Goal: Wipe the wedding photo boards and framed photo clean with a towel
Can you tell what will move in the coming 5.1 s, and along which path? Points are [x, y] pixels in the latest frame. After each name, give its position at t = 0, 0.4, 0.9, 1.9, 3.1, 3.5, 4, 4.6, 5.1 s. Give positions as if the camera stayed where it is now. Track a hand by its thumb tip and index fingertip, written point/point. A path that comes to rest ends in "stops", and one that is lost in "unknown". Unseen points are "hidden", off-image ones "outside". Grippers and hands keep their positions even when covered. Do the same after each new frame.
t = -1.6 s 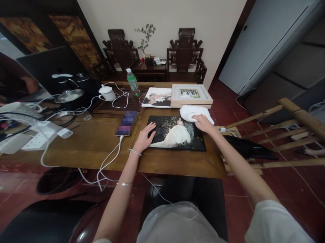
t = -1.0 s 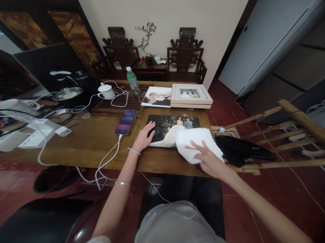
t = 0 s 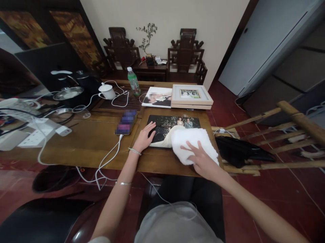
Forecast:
white folded towel: [194, 145] [189, 123] [188, 138] [184, 134] [190, 130] [188, 121] [186, 132] [195, 120] [195, 136]
right hand: [199, 162]/[186, 162] [189, 134]/[179, 131] [189, 154]/[177, 153] [183, 148]/[173, 147] [192, 143]/[180, 141] [184, 133]/[175, 128] [190, 145]/[180, 147] [194, 131]/[185, 128] [198, 150]/[187, 151]

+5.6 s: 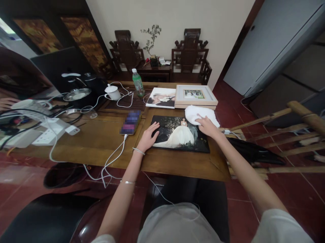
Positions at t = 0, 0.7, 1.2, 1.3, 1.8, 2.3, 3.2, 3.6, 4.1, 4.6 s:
white folded towel: [202, 116] [195, 135] [190, 125] [190, 135] [184, 126] [183, 125] [179, 119] [178, 141] [173, 126] [178, 134]
left hand: [159, 131]/[162, 126] [160, 131]/[162, 126] [160, 131]/[162, 126] [160, 131]/[162, 126] [160, 131]/[162, 126] [160, 131]/[162, 126] [158, 130]/[161, 124] [158, 131]/[161, 124] [152, 126]/[156, 118] [158, 129]/[160, 123]
right hand: [202, 126]/[193, 122] [197, 149]/[186, 149] [190, 137]/[179, 135] [190, 148]/[179, 147] [184, 137]/[174, 134] [181, 137]/[171, 133] [174, 130]/[167, 126] [179, 156]/[168, 157] [171, 138]/[162, 136] [185, 147]/[173, 149]

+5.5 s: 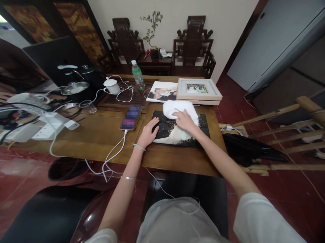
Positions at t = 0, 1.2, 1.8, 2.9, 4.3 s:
white folded towel: [180, 112] [204, 118] [202, 121] [199, 112] [203, 134]
right hand: [179, 119]/[170, 116] [203, 130]/[193, 126] [205, 134]/[194, 131] [192, 121]/[188, 119] [198, 146]/[192, 144]

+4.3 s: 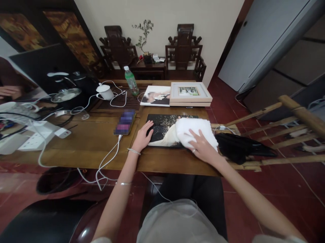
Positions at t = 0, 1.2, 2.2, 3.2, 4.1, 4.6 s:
white folded towel: [196, 134] [178, 144] [187, 134] [185, 132] [196, 117] [196, 141]
right hand: [192, 147]/[186, 145] [173, 160]/[167, 158] [184, 146]/[179, 144] [182, 144]/[178, 144] [189, 124]/[186, 122] [191, 153]/[185, 153]

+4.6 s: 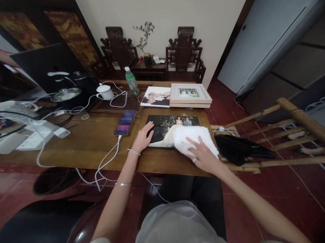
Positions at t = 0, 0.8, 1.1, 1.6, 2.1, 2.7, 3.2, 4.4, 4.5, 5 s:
white folded towel: [195, 142] [188, 147] [185, 126] [173, 139] [182, 119] [182, 132] [167, 119] [190, 111] [213, 116] [194, 144]
dark wedding photo board with white back and stand: [175, 132] [175, 132] [175, 132] [175, 132] [175, 132] [175, 132] [175, 132] [170, 106] [185, 101] [191, 116]
left hand: [154, 130]/[155, 125] [154, 130]/[156, 125] [154, 130]/[156, 125] [153, 131]/[156, 125] [153, 129]/[155, 123] [155, 130]/[156, 125] [154, 131]/[156, 125] [151, 125]/[153, 123] [158, 131]/[161, 130] [158, 130]/[160, 127]
right hand: [190, 154]/[185, 154] [184, 163]/[178, 164] [178, 135]/[175, 133] [168, 153]/[161, 152] [171, 126]/[170, 123] [176, 143]/[173, 142] [158, 122]/[156, 120] [184, 129]/[186, 135] [191, 121]/[196, 127] [195, 129]/[208, 126]

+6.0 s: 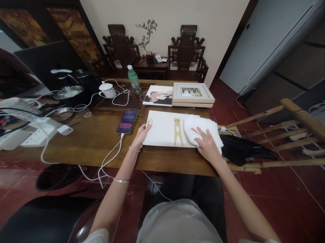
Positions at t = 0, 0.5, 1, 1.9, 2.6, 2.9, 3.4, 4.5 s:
white folded towel: [202, 132] [201, 134] [201, 134] [199, 117] [201, 135] [196, 116] [202, 142] [199, 133]
left hand: [153, 124]/[151, 127] [158, 130]/[152, 127] [157, 130]/[156, 126] [161, 133]/[160, 124] [161, 132]/[160, 124] [158, 130]/[160, 124] stops
right hand: [202, 145]/[193, 145] [196, 147]/[190, 146] [195, 147]/[189, 145] [198, 128]/[189, 123] [200, 148]/[190, 146] [193, 125]/[186, 121] [202, 157]/[191, 155] [201, 146]/[191, 144]

